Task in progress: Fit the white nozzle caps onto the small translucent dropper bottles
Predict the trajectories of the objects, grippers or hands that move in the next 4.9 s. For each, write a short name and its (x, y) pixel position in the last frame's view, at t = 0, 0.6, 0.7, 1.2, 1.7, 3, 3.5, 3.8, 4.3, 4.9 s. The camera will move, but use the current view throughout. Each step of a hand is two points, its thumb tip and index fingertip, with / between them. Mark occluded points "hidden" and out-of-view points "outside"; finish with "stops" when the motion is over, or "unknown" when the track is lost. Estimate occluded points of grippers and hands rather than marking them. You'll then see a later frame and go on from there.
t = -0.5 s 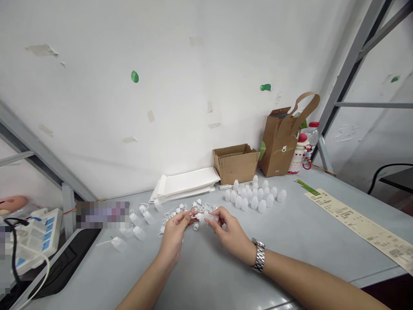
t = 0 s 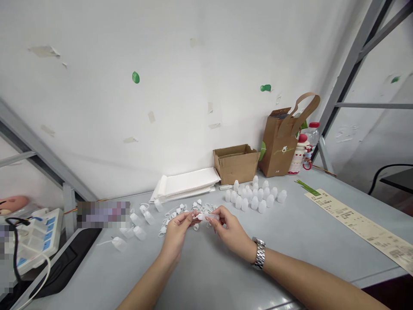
small translucent dropper bottle: (209, 218) (209, 216) (209, 216) (208, 221) (213, 209) (158, 213) stops
white nozzle cap: (200, 217) (200, 216) (199, 216) (199, 216) (209, 203) (157, 205) stops
small translucent dropper bottle: (228, 196) (228, 196) (228, 196) (228, 196) (228, 196) (228, 196) (230, 195) (231, 196) (229, 196) (210, 236)
left hand: (195, 211)/(198, 212) (195, 210)/(195, 214) (195, 210)/(195, 214) (193, 210)/(194, 214) (193, 213)/(201, 216) (217, 256)/(216, 242) (219, 261)/(223, 250) (218, 254)/(222, 247) (192, 216)/(195, 204) (190, 217)/(196, 211)
right hand: (208, 216)/(211, 220) (209, 218)/(210, 219) (208, 218)/(210, 219) (206, 223)/(207, 224) (214, 214)/(211, 210) (161, 215)/(163, 211) (225, 192)/(225, 189) (229, 191)/(229, 190) (221, 193)/(223, 195) (208, 240)/(207, 238)

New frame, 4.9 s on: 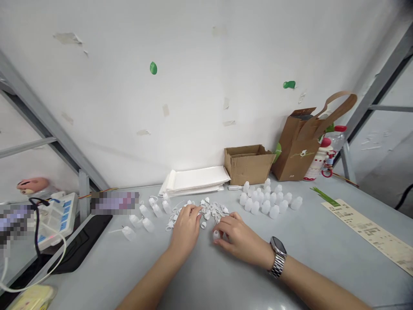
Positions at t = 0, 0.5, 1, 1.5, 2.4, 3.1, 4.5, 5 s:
left hand: (198, 214)/(204, 209) (200, 219)/(207, 210) (202, 219)/(208, 216) (197, 218)/(208, 214) (199, 220)/(208, 212) (204, 220)/(212, 216) (206, 221)/(213, 222) (205, 221)/(213, 221)

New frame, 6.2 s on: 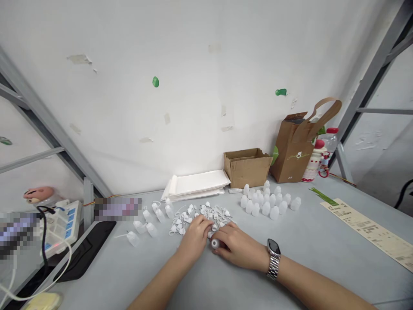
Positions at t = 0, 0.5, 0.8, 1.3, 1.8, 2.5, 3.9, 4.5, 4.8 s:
small translucent dropper bottle: (215, 244) (215, 243) (215, 244) (215, 244) (215, 243) (215, 244) (220, 232) stops
left hand: (209, 225)/(216, 225) (209, 225)/(216, 226) (209, 225)/(217, 226) (209, 225)/(216, 226) (209, 225)/(216, 226) (208, 224)/(215, 224) (212, 221)/(216, 220) (209, 231)/(223, 224) (213, 233)/(225, 224)
right hand: (216, 250)/(214, 247) (216, 250)/(214, 247) (216, 249)/(214, 247) (217, 249)/(213, 247) (216, 250)/(214, 247) (216, 248)/(214, 246) (216, 237)/(226, 241) (217, 238)/(224, 242) (218, 239)/(223, 243)

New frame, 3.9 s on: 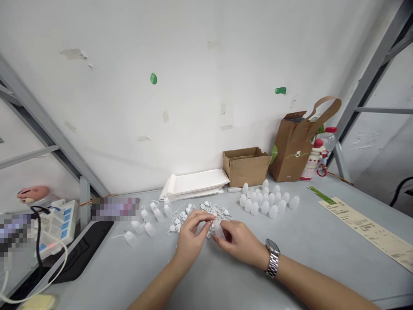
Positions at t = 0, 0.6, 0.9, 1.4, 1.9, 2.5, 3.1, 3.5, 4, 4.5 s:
left hand: (211, 221)/(215, 219) (208, 230)/(222, 223) (212, 232)/(224, 224) (213, 222)/(217, 221) (214, 220)/(215, 220) (214, 221)/(215, 220) (216, 222)/(217, 217) (215, 222)/(217, 218) stops

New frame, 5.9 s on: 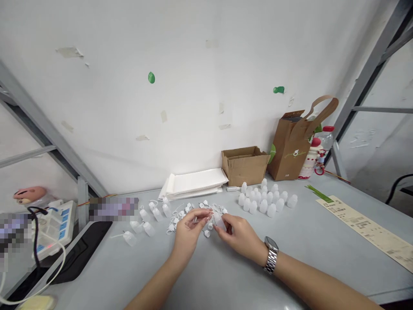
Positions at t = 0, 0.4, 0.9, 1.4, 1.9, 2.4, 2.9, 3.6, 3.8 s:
small translucent dropper bottle: (219, 222) (218, 225) (218, 228) (218, 228) (219, 227) (217, 231) (219, 225) stops
white nozzle cap: (215, 214) (214, 215) (214, 219) (215, 219) (215, 219) (215, 223) (217, 216) (218, 214) (215, 215)
left hand: (209, 216)/(209, 214) (209, 216)/(209, 211) (213, 219)/(212, 214) (214, 220)/(213, 216) (214, 220)/(213, 216) (217, 224)/(219, 223) (214, 220)/(215, 216) (196, 207)/(198, 202) (196, 207)/(198, 202)
right hand: (217, 226)/(227, 232) (216, 231)/(226, 235) (215, 233)/(225, 237) (215, 233)/(224, 237) (216, 232)/(224, 237) (216, 236)/(219, 238) (217, 229)/(225, 235) (216, 227)/(226, 234) (215, 231)/(225, 237)

